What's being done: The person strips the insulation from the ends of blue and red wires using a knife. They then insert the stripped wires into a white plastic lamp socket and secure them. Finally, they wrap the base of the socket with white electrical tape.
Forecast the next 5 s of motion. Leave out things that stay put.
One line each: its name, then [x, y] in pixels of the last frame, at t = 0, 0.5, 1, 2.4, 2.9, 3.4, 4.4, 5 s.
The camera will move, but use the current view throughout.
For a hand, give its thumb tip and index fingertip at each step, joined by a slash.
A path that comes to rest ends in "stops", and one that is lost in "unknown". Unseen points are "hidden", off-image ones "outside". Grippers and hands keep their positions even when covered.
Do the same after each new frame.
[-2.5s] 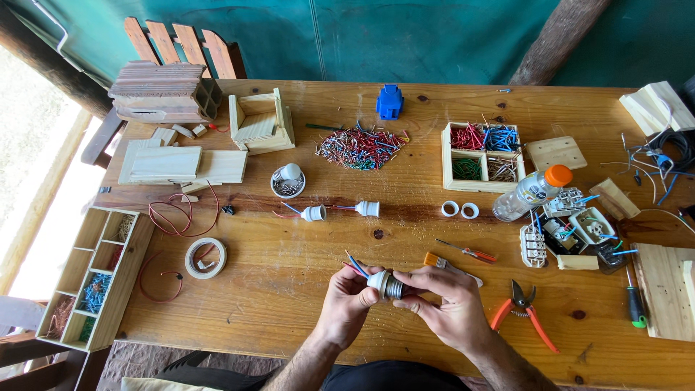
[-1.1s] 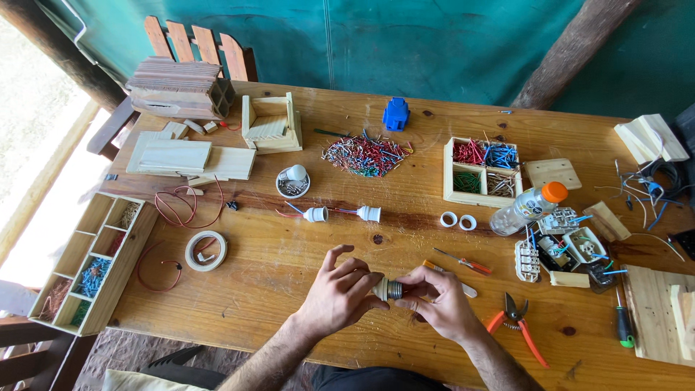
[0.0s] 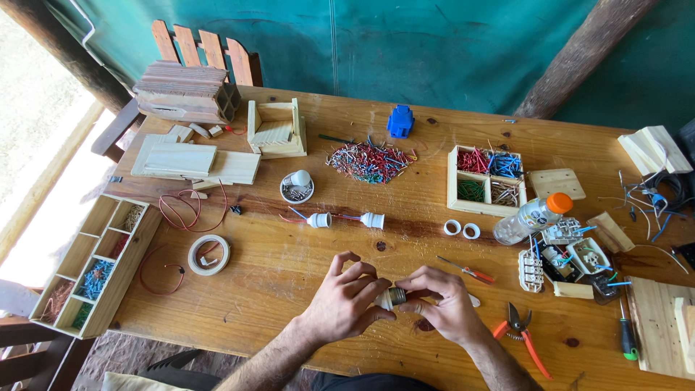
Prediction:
white lamp socket with metal thread and wires: [390, 298] [394, 292] [370, 268] [389, 276] [401, 273] [415, 267] [425, 285] [395, 282]
left hand: [398, 315]/[386, 285] [402, 308]/[391, 279] [381, 281]/[377, 269] [392, 289]/[392, 256] [402, 286]/[402, 254] [416, 279]/[419, 250] [432, 300]/[433, 294] [397, 296]/[415, 289]
right hand: [398, 307]/[396, 288] [399, 301]/[397, 282] [405, 290]/[402, 271] [405, 296]/[400, 288] [421, 297]/[418, 300] [427, 298]/[423, 319] [421, 305]/[415, 306] [404, 303]/[393, 322]

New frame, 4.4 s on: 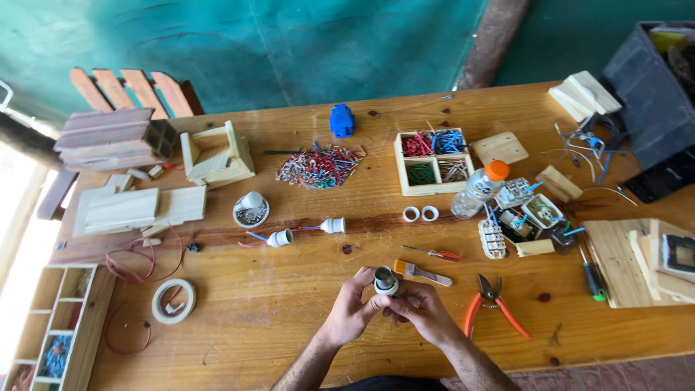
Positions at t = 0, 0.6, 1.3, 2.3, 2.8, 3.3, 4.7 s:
white lamp socket with metal thread and wires: [386, 281] [355, 286] [348, 283] [359, 275] [357, 268] [368, 269] [359, 284]
white plastic socket ring: [429, 213] [429, 213] [429, 213] [429, 213] [425, 218] [411, 241] [385, 265]
left hand: [388, 298]/[392, 289] [355, 301]/[376, 288] [347, 298]/[367, 282] [359, 288]/[365, 296] [356, 280]/[363, 289] [366, 281]/[372, 279] [349, 295]/[364, 298]
right hand: [388, 301]/[384, 303] [367, 305]/[363, 325] [376, 317]/[370, 325] [421, 231]/[423, 218] [422, 228]/[422, 211] [414, 254]/[412, 235] [397, 278]/[389, 256]

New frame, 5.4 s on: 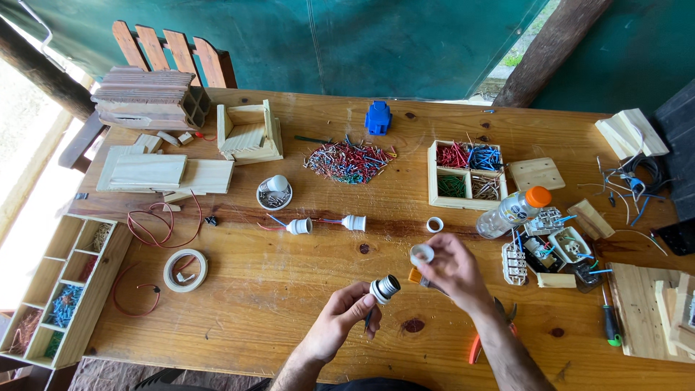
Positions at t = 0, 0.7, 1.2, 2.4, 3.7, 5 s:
white lamp socket with metal thread and wires: [384, 289] [377, 285] [372, 277] [373, 331] [363, 331] [367, 308]
white plastic socket ring: [421, 255] hidden hidden [448, 247] stops
white plastic socket ring: [434, 225] [434, 225] [412, 247] [381, 330] [370, 334] [374, 304]
left hand: [374, 298]/[384, 303] [366, 291]/[368, 306] [361, 283]/[366, 295] [366, 333]/[368, 350] [353, 319]/[366, 350] [371, 321]/[365, 316]
right hand: [419, 269]/[425, 247] [433, 236]/[442, 211] [410, 261]/[418, 240] [387, 342]/[377, 329] [372, 349]/[363, 329] [363, 302]/[384, 301]

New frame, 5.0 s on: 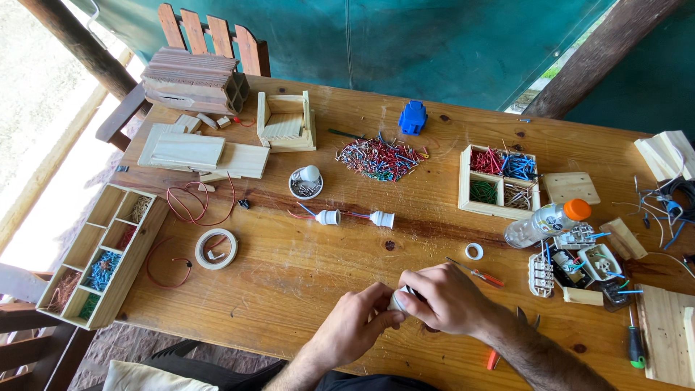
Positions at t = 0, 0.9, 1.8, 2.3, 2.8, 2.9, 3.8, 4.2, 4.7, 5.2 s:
white lamp socket with metal thread and wires: [399, 302] [390, 296] [394, 294] [392, 303] [395, 296] [395, 296] [395, 293] [396, 290] [408, 291] [410, 289]
white plastic socket ring: [406, 299] [398, 295] [403, 293] [400, 303] [405, 298] [404, 297] [402, 296] [404, 293] [412, 293] [422, 294]
left hand: [403, 315]/[396, 309] [401, 316]/[377, 300] [400, 311]/[380, 291] [389, 306]/[388, 297] [384, 286]/[380, 289] [377, 289]/[375, 288] [381, 291]/[379, 291] [380, 280]/[378, 287] [391, 279]/[389, 282] [389, 280]/[388, 283]
right hand: [396, 295]/[415, 297] [398, 312]/[387, 285] [399, 310]/[401, 286] [397, 318]/[399, 291] [396, 311]/[409, 293] [398, 311]/[408, 281] [394, 307]/[408, 291] [401, 275]/[407, 323] [409, 295]/[425, 308] [411, 308]/[428, 305]

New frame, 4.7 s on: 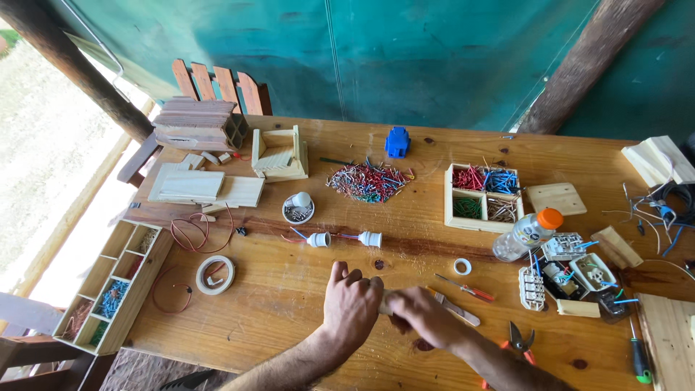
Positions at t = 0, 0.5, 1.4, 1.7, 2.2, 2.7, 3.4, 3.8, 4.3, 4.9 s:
white lamp socket with metal thread and wires: [384, 303] [387, 301] [360, 309] [350, 303] [331, 302] [331, 306] [325, 295] [325, 297] [323, 293] [324, 299]
white plastic socket ring: [387, 304] [394, 304] [363, 310] [351, 304] [331, 303] hidden hidden [324, 298] stops
left hand: [372, 292]/[369, 296] [371, 294]/[369, 297] [351, 290]/[348, 296] [336, 290]/[334, 297] [319, 294]/[317, 297] [323, 296]/[321, 300] [319, 291]/[317, 292] [321, 291]/[319, 284] [316, 286]/[313, 288] [317, 292]/[314, 293]
right hand: [380, 305]/[399, 318] [383, 318]/[400, 314] [357, 292]/[364, 332] [340, 314]/[355, 298] [316, 308]/[335, 318] [314, 313]/[329, 327] [306, 306]/[323, 311] [312, 310]/[322, 310] [309, 303]/[323, 304] [310, 310]/[324, 297]

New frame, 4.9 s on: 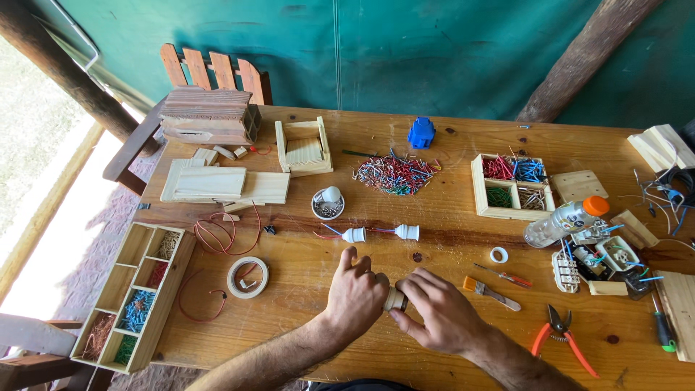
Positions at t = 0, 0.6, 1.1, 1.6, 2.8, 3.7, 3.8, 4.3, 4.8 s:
white lamp socket with metal thread and wires: [392, 299] [390, 299] [387, 301] [380, 287] [386, 290] [395, 285] [396, 286] [396, 291] [395, 292]
white plastic socket ring: [498, 255] [498, 255] [498, 255] [498, 255] [498, 255] [446, 264] [437, 272] [422, 282] [417, 285]
white plastic socket ring: [399, 300] [397, 300] [392, 302] [386, 290] [390, 287] [399, 284] [400, 285] [400, 290] [400, 290]
left hand: [376, 291]/[374, 292] [374, 289]/[372, 288] [374, 283]/[370, 290] [362, 287]/[365, 280] [392, 311]/[382, 285] [400, 299]/[389, 280] [402, 300]/[392, 280] [402, 305]/[393, 286] [399, 305]/[398, 285]
right hand: [390, 312]/[399, 297] [387, 314]/[395, 294] [389, 299]/[393, 321] [384, 313]/[384, 278] [417, 300]/[417, 294] [445, 277]/[445, 260] [436, 286]/[439, 269] [421, 295]/[419, 269] [424, 296]/[432, 285]

